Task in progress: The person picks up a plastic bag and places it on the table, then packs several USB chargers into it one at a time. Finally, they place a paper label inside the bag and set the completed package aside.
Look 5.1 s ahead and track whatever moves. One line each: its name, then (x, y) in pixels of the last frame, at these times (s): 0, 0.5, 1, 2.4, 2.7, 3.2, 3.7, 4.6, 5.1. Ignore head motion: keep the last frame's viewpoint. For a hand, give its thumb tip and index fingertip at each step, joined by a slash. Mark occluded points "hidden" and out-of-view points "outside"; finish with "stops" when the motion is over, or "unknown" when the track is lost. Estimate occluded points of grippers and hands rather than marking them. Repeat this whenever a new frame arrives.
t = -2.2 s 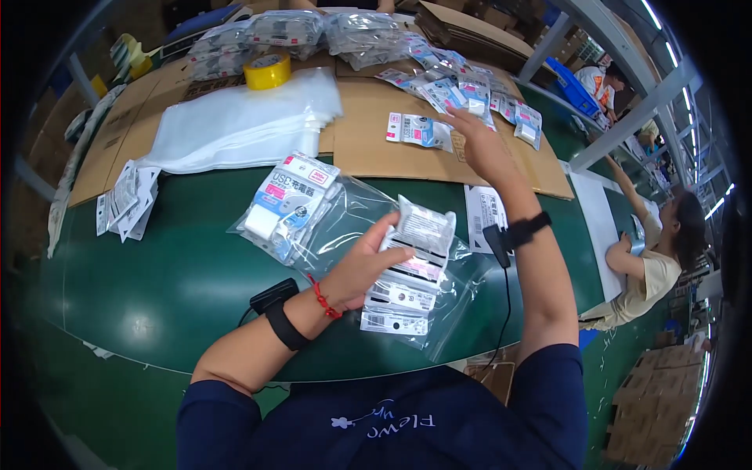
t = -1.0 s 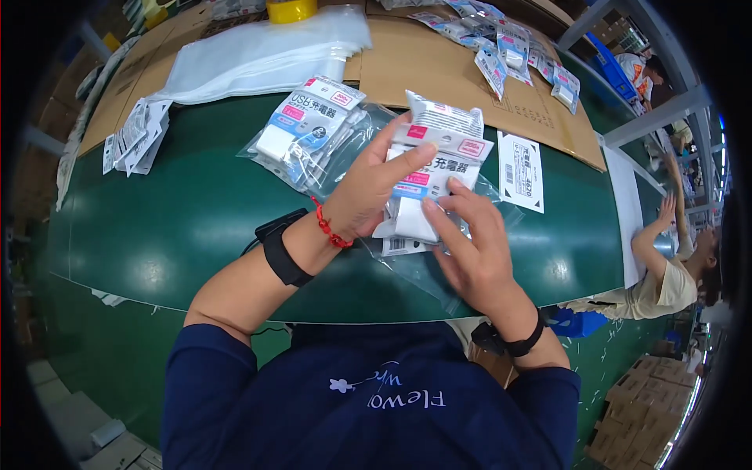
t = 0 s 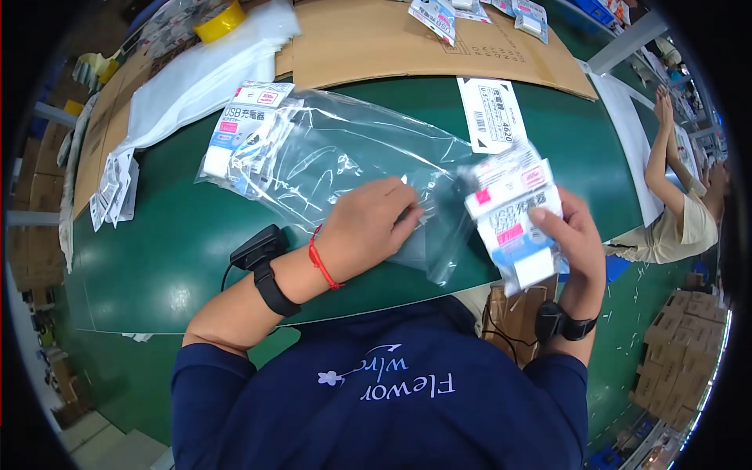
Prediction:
clear plastic bag: (347, 176) (349, 170) (336, 171) (343, 176) (347, 180) (328, 178) (349, 176) stops
stack of packaged USB chargers: (512, 211) (475, 236) (447, 228) (374, 191) (342, 181) (322, 167) stops
packaged USB charger: (517, 227) (473, 239) (446, 228) (371, 185) (341, 176) (319, 167) stops
stack of packaged USB chargers: (244, 139) (244, 139) (244, 139) (260, 141) (261, 142) (248, 141) stops
bunch of packaged USB chargers: (432, 16) (432, 16) (432, 16) (432, 16) (432, 16) (432, 16) (432, 16) (322, 152) (373, 182)
packaged USB charger: hidden hidden hidden hidden hidden hidden outside outside (460, 11)
left hand: (418, 215)/(408, 210) (424, 227)/(422, 221) (433, 244)/(436, 231) (461, 288)/(473, 305) (463, 300)/(473, 315) (440, 292)/(451, 260) (411, 223)/(412, 162) (301, 154)/(316, 134) (335, 165)/(352, 148)
right hand: (537, 209)/(525, 189) (473, 226)/(463, 209) (439, 213)/(429, 195) (408, 195)/(413, 199) (368, 195)/(368, 209) (427, 205)/(423, 213) (433, 58)/(435, 37) outside (454, 35)/(456, 13)

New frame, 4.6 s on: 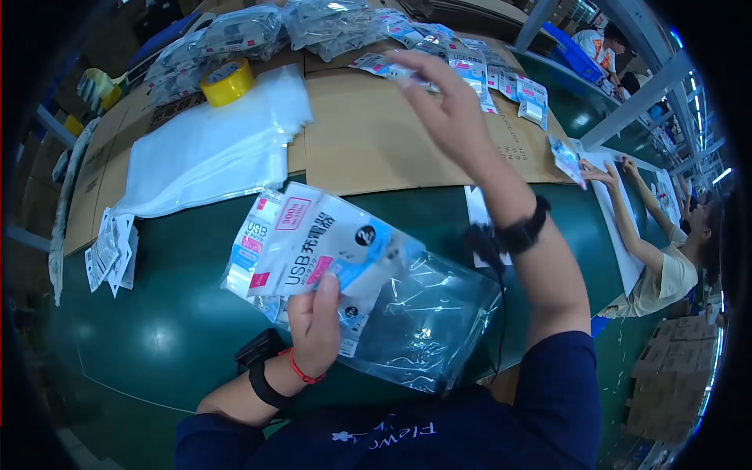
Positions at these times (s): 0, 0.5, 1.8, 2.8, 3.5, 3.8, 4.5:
clear plastic bag: (376, 300) (376, 300) (376, 300) (375, 298) (364, 304) (357, 302) (352, 303)
stack of packaged USB chargers: (341, 308) (341, 308) (341, 308) (341, 308) (341, 308) (341, 308) (317, 333)
packaged USB charger: (341, 308) (341, 308) (341, 308) (341, 308) (341, 308) (341, 308) (316, 332)
stack of packaged USB chargers: (255, 249) (255, 249) (255, 249) (255, 249) (255, 249) (255, 249) (278, 285)
bunch of packaged USB chargers: (329, 247) (377, 282) (450, 289) (491, 341) (479, 353) (442, 326) (382, 314)
packaged USB charger: (471, 78) (471, 99) (469, 177) stops
left hand: (324, 277)/(337, 254) (359, 295)/(374, 275) (449, 331)/(441, 292) (439, 339)/(435, 333) (446, 355)/(447, 351) (445, 373)/(448, 370) (452, 395)/(466, 383)
right hand: (407, 92)/(398, 60) (463, 127)/(466, 100) (488, 300)/(495, 247) (509, 322)/(499, 293) (474, 335)/(460, 306) (447, 314)/(431, 280) (419, 326)/(412, 317)

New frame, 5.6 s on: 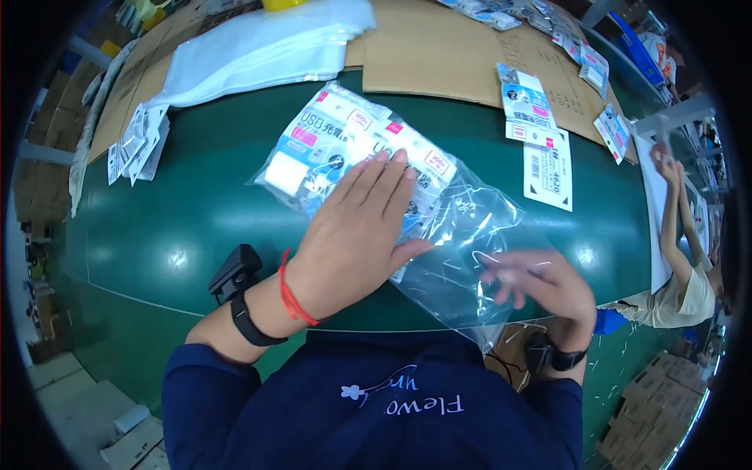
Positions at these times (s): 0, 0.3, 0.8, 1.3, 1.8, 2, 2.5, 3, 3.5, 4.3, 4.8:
clear plastic bag: (399, 211) (434, 207) (434, 207) (434, 207) (434, 207) (434, 207) (434, 207) (434, 207) (407, 198) stops
stack of packaged USB chargers: (315, 147) (315, 147) (315, 147) (315, 147) (315, 147) (315, 147) (315, 147) (315, 147) (329, 129) stops
bunch of packaged USB chargers: (405, 182) (405, 182) (405, 182) (405, 182) (405, 182) (405, 182) (405, 182) (405, 182) (388, 175) stops
white paper barcode label: (548, 168) (548, 168) (548, 168) (544, 165) (509, 208) (488, 189) (533, 222) (543, 283) (481, 229) (477, 241) (483, 233)
left hand: (419, 243)/(411, 175) (426, 242)/(443, 180) (419, 227)/(439, 171) (423, 228)/(442, 170) (449, 217)/(467, 188) (435, 177)/(448, 168) (430, 199)/(440, 182) (282, 95)/(284, 76) (282, 96)/(283, 84) (291, 102)/(293, 89) (292, 102)/(292, 89)
right hand: (512, 270)/(491, 255) (549, 431)/(521, 424) (559, 196)/(566, 186) (545, 193)/(547, 173) (554, 259)/(556, 237) (532, 243)/(536, 220) (566, 252)/(563, 245) (574, 304)/(572, 309) (528, 253)/(520, 248) (519, 253)/(514, 242) (521, 247)/(515, 232)

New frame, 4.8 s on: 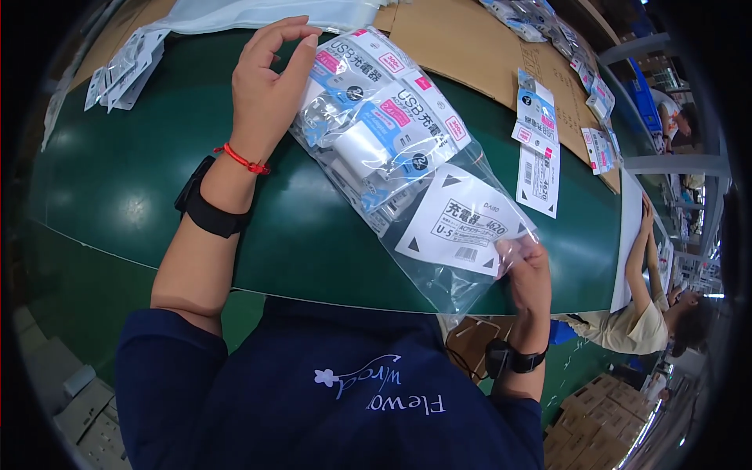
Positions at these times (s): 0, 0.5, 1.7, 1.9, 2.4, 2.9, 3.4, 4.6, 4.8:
clear plastic bag: (409, 167) (406, 165) (413, 160) (410, 156) (410, 156) (408, 154) (409, 159) (402, 187) (398, 189)
bunch of packaged USB chargers: (394, 141) (393, 137) (377, 179) (374, 176) (376, 179) (379, 183) (387, 176) (409, 167) (409, 167)
white paper barcode label: (465, 223) (454, 209) (390, 113) (382, 108) (386, 108) (372, 101) (375, 98) (368, 102) (368, 102)
left hand: (313, 45)/(315, 34) (313, 43)/(314, 32) (318, 39)/(314, 70) (320, 39)/(313, 74) (322, 39)/(314, 75) (325, 41)/(323, 65) (328, 42)/(328, 48) (439, 315)/(448, 313) (437, 315)/(444, 313)
right hand: (500, 244)/(496, 229) (493, 236)/(486, 226) (459, 170)/(448, 165) (452, 163)/(444, 155) (457, 163)/(450, 151) (440, 160)/(443, 157) (441, 157)/(441, 154) (470, 320)/(470, 313) (464, 327)/(465, 320)

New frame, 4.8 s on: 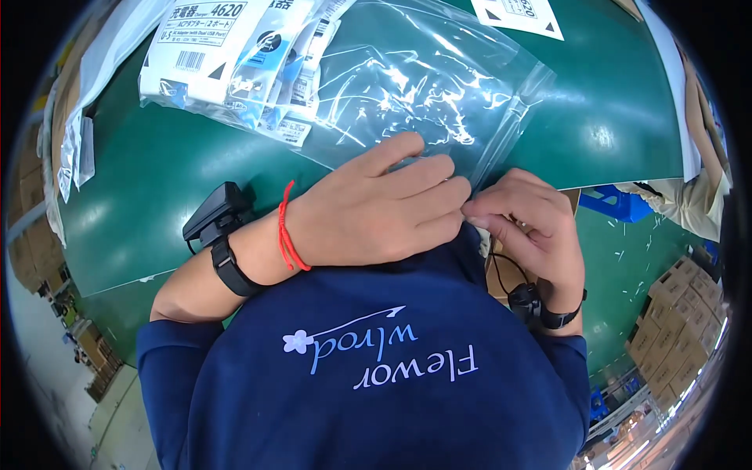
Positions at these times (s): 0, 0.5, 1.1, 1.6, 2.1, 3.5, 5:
clear plastic bag: (358, 82) (356, 79) (351, 82) (351, 83) (355, 87) (385, 72) (329, 81)
bunch of packaged USB chargers: (264, 56) (264, 56) (264, 56) (264, 56) (264, 56) (299, 31) (311, 70)
white paper barcode label: (200, 38) (200, 38) (200, 38) (200, 38) (200, 38) (231, 16) (278, 37)
thin adhesive backing strip: (508, 132) (508, 132) (520, 216) (478, 239) (570, 118) (607, 215) hidden
left hand: (432, 216)/(436, 212) (443, 223)/(440, 212) (427, 214)/(423, 215) (431, 226)/(431, 213) (420, 213)/(413, 219) (398, 204)/(403, 180) (318, 155)/(335, 124)
right hand: (479, 225)/(473, 215) (464, 236)/(475, 222) (529, 203)/(537, 192) (475, 231)/(489, 214) (611, 102)/(608, 104) (605, 206)/(613, 208) (415, 109)/(376, 87)

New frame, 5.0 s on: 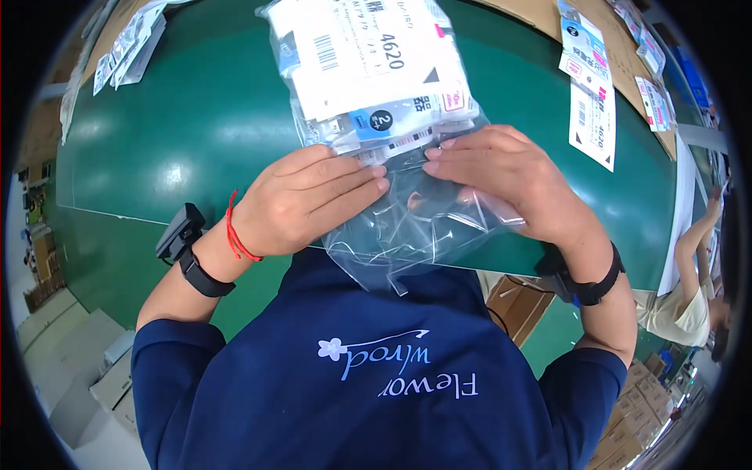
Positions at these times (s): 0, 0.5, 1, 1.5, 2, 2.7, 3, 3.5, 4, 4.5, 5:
clear plastic bag: (394, 129) (394, 78) (366, 43) (373, 36) (358, 35) (359, 22) (361, 19) (365, 34) (361, 36) (361, 36) (346, 35)
bunch of packaged USB chargers: (382, 108) (385, 96) (370, 83) (376, 79) (359, 79) (351, 66) (354, 64) (367, 76) (363, 74) (363, 74) (351, 79)
white paper barcode label: (362, 49) (377, 23) (371, 18) (374, 16) (369, 13) (362, 3) (364, 3) (370, 12) (371, 10) (371, 10) (358, 12)
left hand: (346, 198)/(380, 179) (321, 116)/(338, 96) (255, 11)/(275, 10) outside outside/(282, 1) outside outside outside outside outside outside
right hand: (465, 200)/(438, 160) (489, 108)/(453, 125) outside outside outside/(454, 1) outside outside outside outside outside outside

